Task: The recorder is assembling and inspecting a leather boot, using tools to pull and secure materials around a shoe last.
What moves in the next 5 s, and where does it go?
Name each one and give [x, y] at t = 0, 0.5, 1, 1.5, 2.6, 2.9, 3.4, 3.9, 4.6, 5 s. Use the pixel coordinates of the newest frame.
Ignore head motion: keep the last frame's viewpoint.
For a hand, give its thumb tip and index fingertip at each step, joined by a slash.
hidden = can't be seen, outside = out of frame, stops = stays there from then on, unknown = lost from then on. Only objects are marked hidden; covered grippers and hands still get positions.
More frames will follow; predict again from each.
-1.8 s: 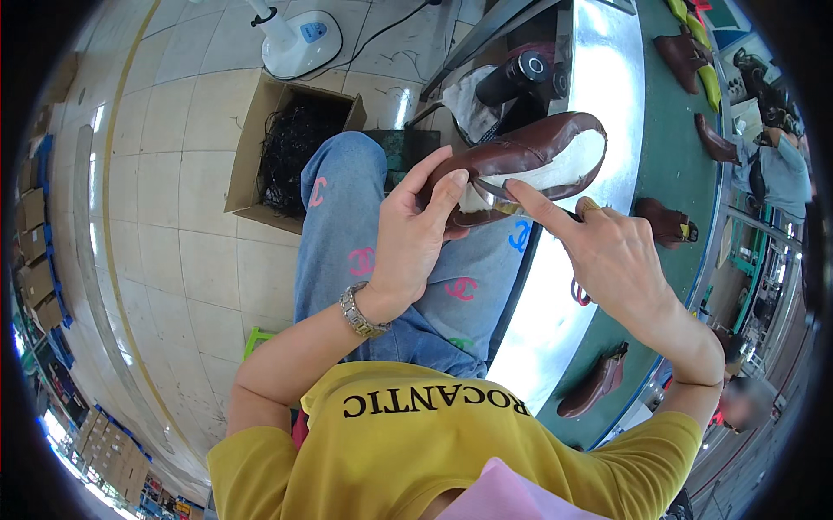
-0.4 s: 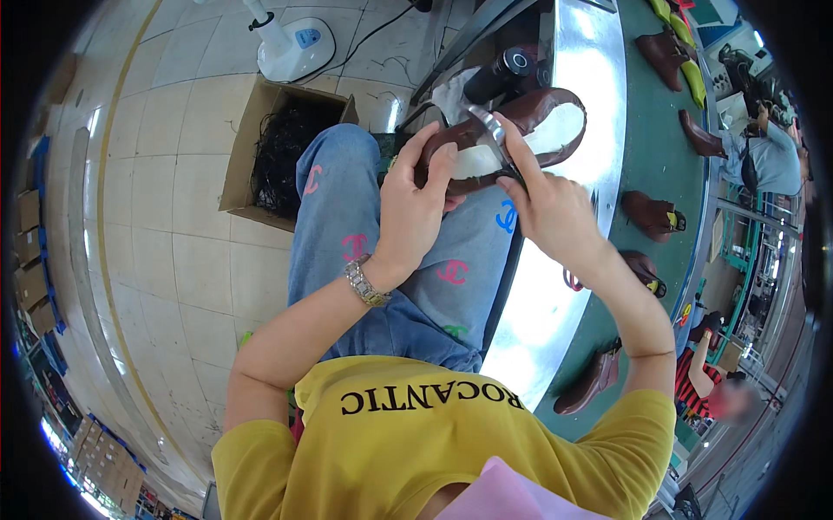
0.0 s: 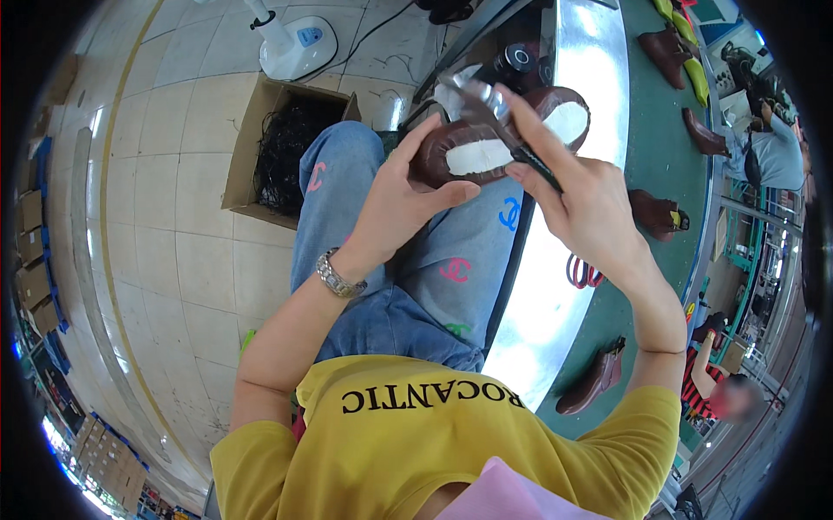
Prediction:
brown leather ankle boot: [502, 138] [508, 137] [425, 240] [418, 238] [420, 222] [423, 232] [442, 200] [449, 184] [447, 197] [419, 222]
green-handled lasting pliers: [505, 130] [475, 141] [537, 142] [496, 181] [498, 250] [521, 255] [522, 287] [525, 331] [504, 319] [547, 283]
left hand: [468, 175]/[443, 119] [467, 186]/[458, 142] [448, 242]/[426, 158] [440, 238]/[430, 172] [405, 301]/[405, 182] [407, 306]/[403, 187] [443, 260]/[427, 189] [445, 259]/[432, 188] [441, 264]/[429, 193] [427, 283]/[399, 218]
right hand: [524, 180]/[507, 106] [502, 172]/[463, 112] [553, 189]/[544, 130] [511, 213]/[500, 166] [503, 271]/[490, 227] [523, 271]/[521, 238] [534, 312]/[524, 262] [522, 334]/[519, 293] [501, 326]/[510, 295] [535, 305]/[539, 290]

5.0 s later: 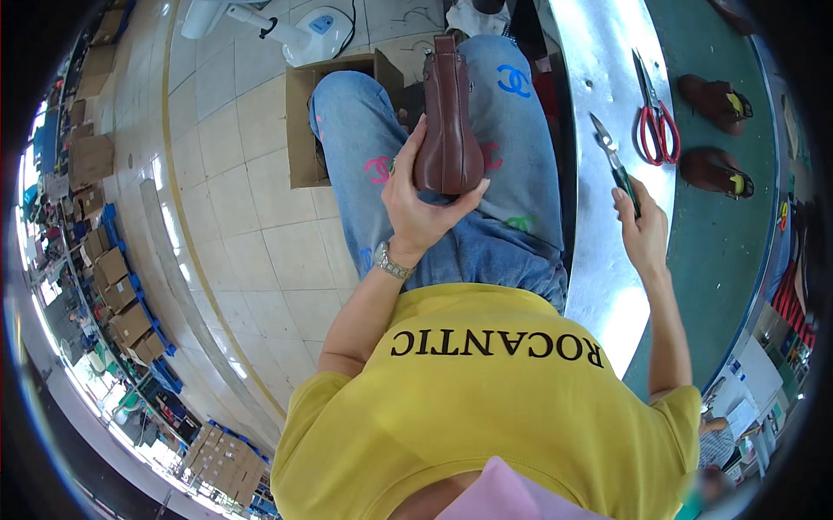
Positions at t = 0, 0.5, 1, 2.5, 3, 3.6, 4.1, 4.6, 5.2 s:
brown leather ankle boot: [448, 123] [452, 144] [455, 159] [448, 145] [440, 151] [470, 204] [496, 138] [518, 130] [545, 134]
green-handled lasting pliers: [616, 164] [612, 195] stops
left hand: [481, 186]/[423, 123] [486, 212]/[429, 148] [486, 221]/[437, 148] [444, 192]/[430, 130] [463, 230]/[441, 162] [412, 179]/[460, 178] [457, 98]/[503, 110] [496, 130]/[485, 99] [529, 133]/[506, 97]
right hand: [613, 195]/[616, 180] [586, 175]/[585, 156] [468, 201]/[470, 100] [433, 137]/[453, 72] [405, 140]/[429, 88] [484, 264]/[495, 240] [618, 182]/[604, 151] [535, 88]/[545, 16] [542, 74]/[577, 26]

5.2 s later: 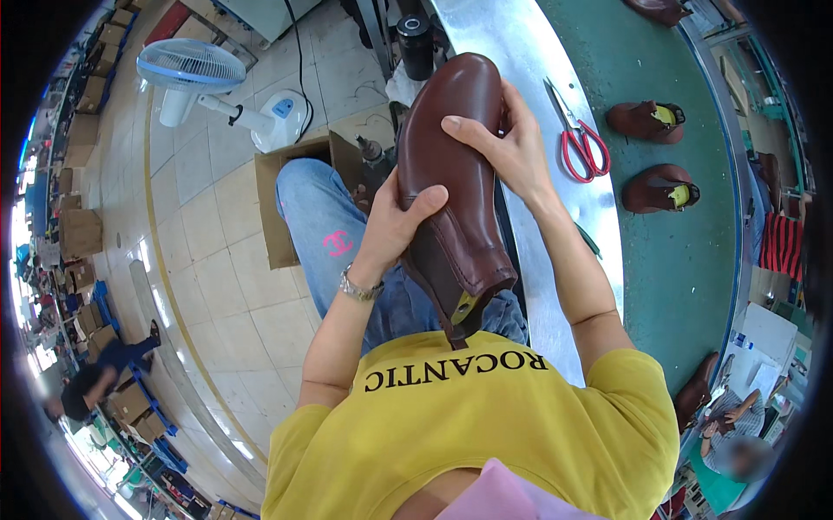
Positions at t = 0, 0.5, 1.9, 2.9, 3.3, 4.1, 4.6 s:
brown leather ankle boot: [456, 188] [457, 230] [641, 264] [666, 273] stops
green-handled lasting pliers: [584, 235] [584, 235] [584, 235] [584, 235] hidden hidden [557, 218]
brown leather ankle boot: [659, 190] [659, 190] [659, 190] [661, 203] [601, 230] [383, 197] [319, 211]
left hand: [444, 191]/[430, 160] [428, 190]/[426, 158] [444, 147]/[453, 133] [448, 197]/[452, 177] [517, 284]/[563, 188] [407, 256]/[362, 181] [291, 241]/[296, 214]
right hand: [446, 135]/[479, 77] [474, 187]/[470, 130] [715, 239]/[694, 206] [673, 214]/[675, 219] [708, 179]/[697, 157] [480, 137]/[465, 125] [560, 250]/[573, 220]

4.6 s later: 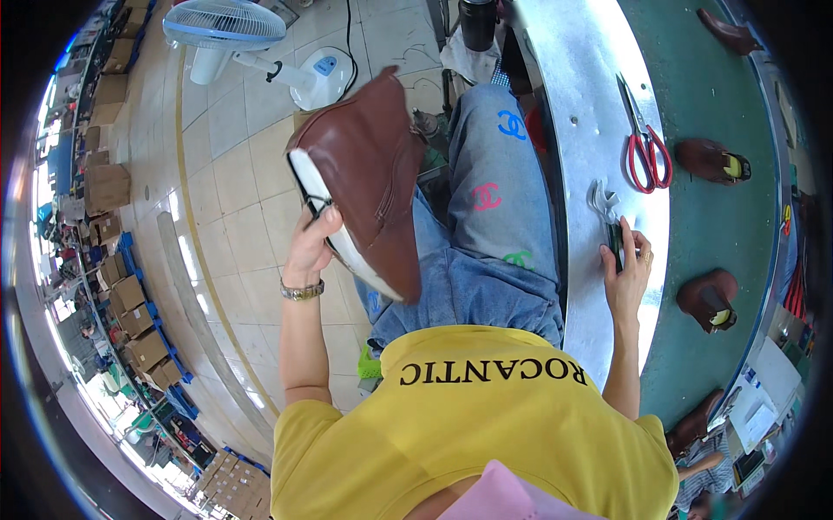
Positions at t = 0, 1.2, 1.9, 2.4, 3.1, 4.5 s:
green-handled lasting pliers: [610, 221] [612, 229] [612, 229] [614, 217] [434, 109] [426, 98]
brown leather ankle boot: [362, 182] [369, 186] [402, 198] [440, 184] [442, 187] [457, 181]
brown leather ankle boot: [711, 161] [677, 85] [619, 31] stops
black tie cord: [316, 203] [331, 154] [385, 137] [414, 133] [455, 140] [453, 146]
left hand: [330, 214]/[336, 183] [339, 162]/[357, 152] [397, 145]/[403, 146] [424, 140]/[420, 140] [415, 100]/[434, 83] [423, 112]/[431, 86]
right hand: [605, 251]/[623, 223] [699, 54]/[702, 63] [636, 73]/[642, 56] [617, 245]/[628, 223] [489, 140]/[495, 109] [489, 126]/[430, 59]

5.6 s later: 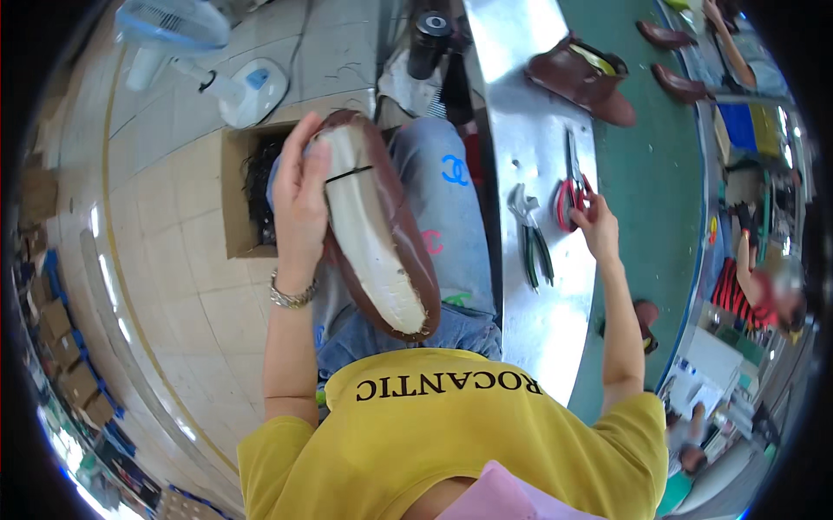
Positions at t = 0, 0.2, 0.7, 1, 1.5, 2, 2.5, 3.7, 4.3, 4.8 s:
brown leather ankle boot: [375, 224] [377, 226] [396, 220] [380, 229] [373, 230] [371, 227] [362, 196] [384, 235] [334, 219] [291, 216]
red-handled scissors: [574, 186] [564, 208] [441, 256] [510, 278] [577, 202] stops
black tie cord: [349, 173] [355, 169] [379, 165] [363, 169] [355, 162] hidden hidden hidden hidden hidden
left hand: [322, 142]/[318, 115] [359, 201]/[332, 163] [362, 215]/[353, 195] [350, 196]/[328, 167] [356, 174]/[348, 170] [268, 175]/[263, 160] [394, 264]/[336, 165] [398, 323]/[352, 193] [353, 264]/[335, 214] [248, 226]/[322, 203]
right hand: [572, 213]/[584, 200] [560, 241]/[555, 223] [441, 261]/[449, 313] [489, 305]/[502, 318] [583, 223]/[594, 209] [360, 141]/[397, 103] [403, 252]/[412, 179] [432, 287]/[423, 199] [387, 318]/[408, 218] [524, 239]/[545, 213]

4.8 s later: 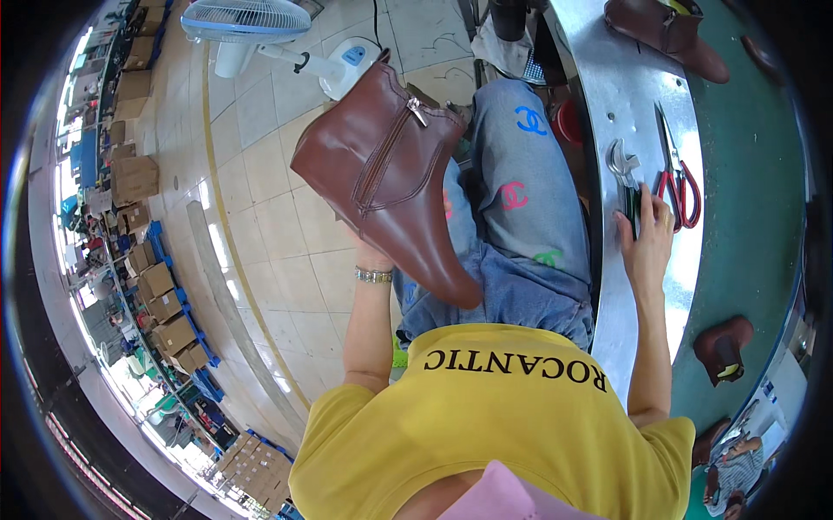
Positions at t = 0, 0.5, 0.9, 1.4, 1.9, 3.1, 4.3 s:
green-handled lasting pliers: [629, 187] [552, 175] [512, 165] [612, 152] [634, 174] [722, 106] outside
brown leather ankle boot: [384, 175] [431, 166] [429, 163] [345, 193] [340, 185] [521, 88] [463, 102]
left hand: [343, 186]/[414, 164] [392, 152]/[422, 135] [387, 140]/[440, 118] [317, 171]/[379, 165] [293, 173]/[360, 150] [448, 86]/[444, 80] [453, 113]/[443, 94]
right hand: [625, 209]/[645, 180] [584, 218]/[561, 163] [533, 209]/[528, 131] [616, 199]/[614, 147] [628, 209]/[633, 169] [745, 106]/[735, 74] outside/[478, 1]

